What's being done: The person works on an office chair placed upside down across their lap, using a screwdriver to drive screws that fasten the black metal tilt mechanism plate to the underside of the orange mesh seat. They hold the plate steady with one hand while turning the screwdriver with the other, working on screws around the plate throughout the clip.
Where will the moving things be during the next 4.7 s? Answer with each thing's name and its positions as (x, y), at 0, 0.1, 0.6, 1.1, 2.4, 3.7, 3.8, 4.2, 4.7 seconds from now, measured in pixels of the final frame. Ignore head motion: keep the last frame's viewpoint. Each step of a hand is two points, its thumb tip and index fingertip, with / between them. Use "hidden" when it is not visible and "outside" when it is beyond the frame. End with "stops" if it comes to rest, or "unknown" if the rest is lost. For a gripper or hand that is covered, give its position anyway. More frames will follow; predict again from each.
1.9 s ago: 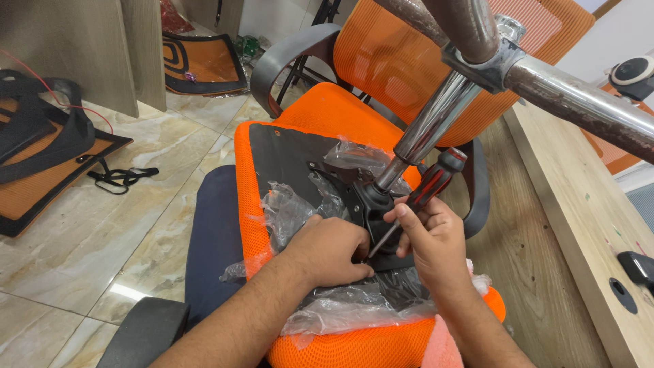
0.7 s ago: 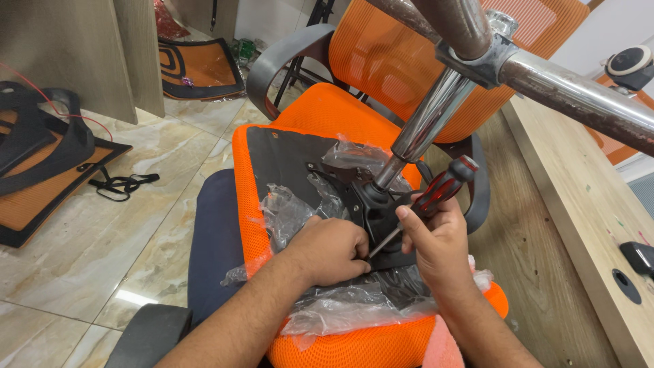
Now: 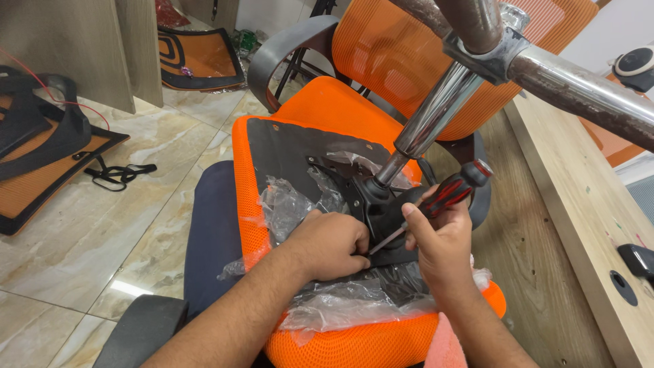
red and black screwdriver: (434, 204) (436, 204) (432, 200) (427, 194) (422, 193) (428, 206) (423, 205) (434, 211) (431, 208)
right hand: (408, 205)/(425, 192) (418, 210)/(422, 185) (408, 204)/(422, 194) (407, 205)/(419, 183) (415, 179)/(441, 160) (440, 183)/(449, 171) (443, 179)/(459, 187) (451, 188)/(449, 183) (448, 180)/(447, 182)

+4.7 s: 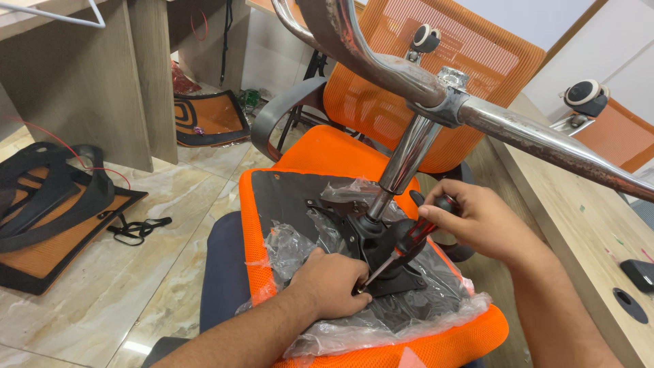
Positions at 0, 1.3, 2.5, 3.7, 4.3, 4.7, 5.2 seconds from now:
right hand: (424, 212)/(426, 213) (421, 211)/(438, 222) (423, 212)/(442, 228) (416, 212)/(419, 215) (420, 214)/(419, 191) (412, 212)/(429, 188) (407, 221)/(443, 201)

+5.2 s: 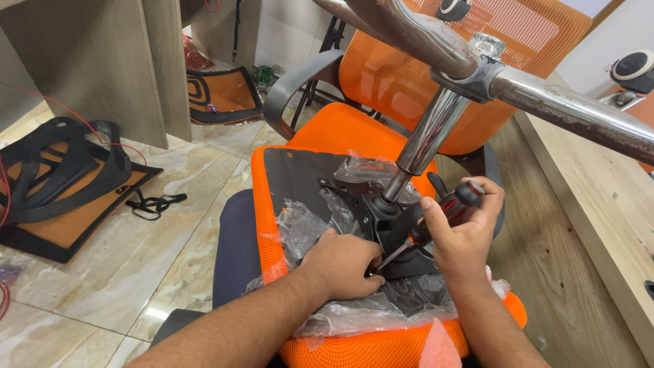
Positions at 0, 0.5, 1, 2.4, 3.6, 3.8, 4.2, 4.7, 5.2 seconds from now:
red and black screwdriver: (431, 223) (427, 216) (430, 221) (417, 212) (416, 212) (421, 217) (414, 210) (420, 215) (425, 219)
right hand: (426, 202)/(466, 181) (413, 219)/(440, 189) (421, 234)/(430, 192) (402, 232)/(409, 199) (394, 230)/(406, 199) (393, 229)/(410, 203) (403, 232)/(411, 199) (405, 233)/(406, 211) (405, 231)/(408, 203)

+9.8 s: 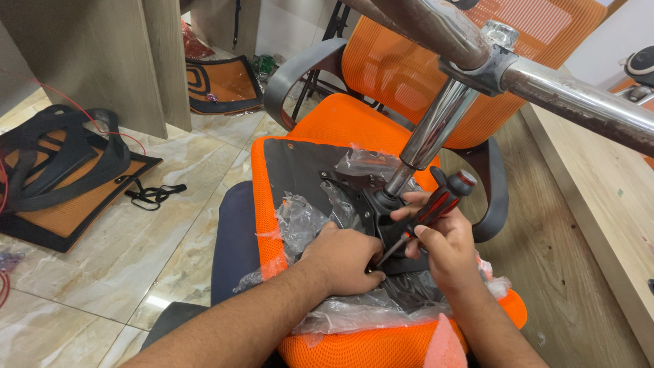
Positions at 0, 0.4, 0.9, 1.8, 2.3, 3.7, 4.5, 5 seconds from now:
red and black screwdriver: (430, 213) (428, 212) (424, 210) (418, 207) (421, 209) (426, 213) (423, 212) (431, 216)
right hand: (420, 230)/(413, 198) (403, 219)/(417, 208) (404, 224)/(411, 202) (412, 229)/(409, 203) (407, 225)/(406, 204) (412, 231)/(413, 202) stops

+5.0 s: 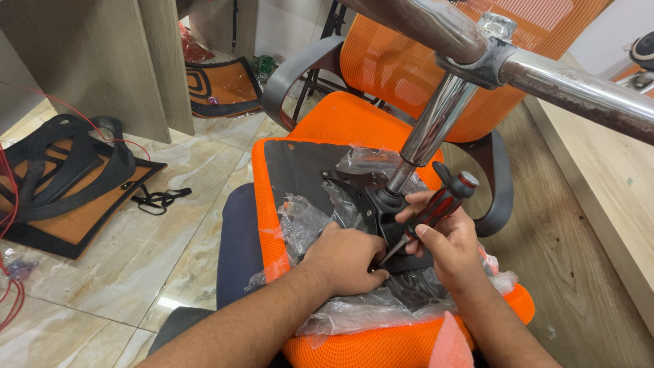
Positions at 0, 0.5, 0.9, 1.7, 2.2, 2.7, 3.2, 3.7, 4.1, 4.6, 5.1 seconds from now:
red and black screwdriver: (432, 213) (431, 210) (426, 208) (422, 206) (427, 205) (422, 201) (430, 207) (433, 203) (435, 205) stops
left hand: (381, 281)/(372, 269) (383, 282)/(372, 269) (383, 281)/(374, 267) (381, 279)/(374, 266) (374, 275)/(371, 270) (383, 273)/(372, 267) (394, 249)/(396, 244) (401, 253)/(388, 244) (400, 255)/(385, 248) stops
right hand: (417, 227)/(416, 198) (412, 221)/(418, 204) (406, 221)/(419, 197) (403, 221)/(412, 197) (413, 222)/(431, 179) (409, 221)/(439, 176) (415, 217)/(433, 188) (412, 221)/(419, 203) (414, 224)/(421, 202) (412, 224)/(423, 202) (414, 222)/(431, 194)

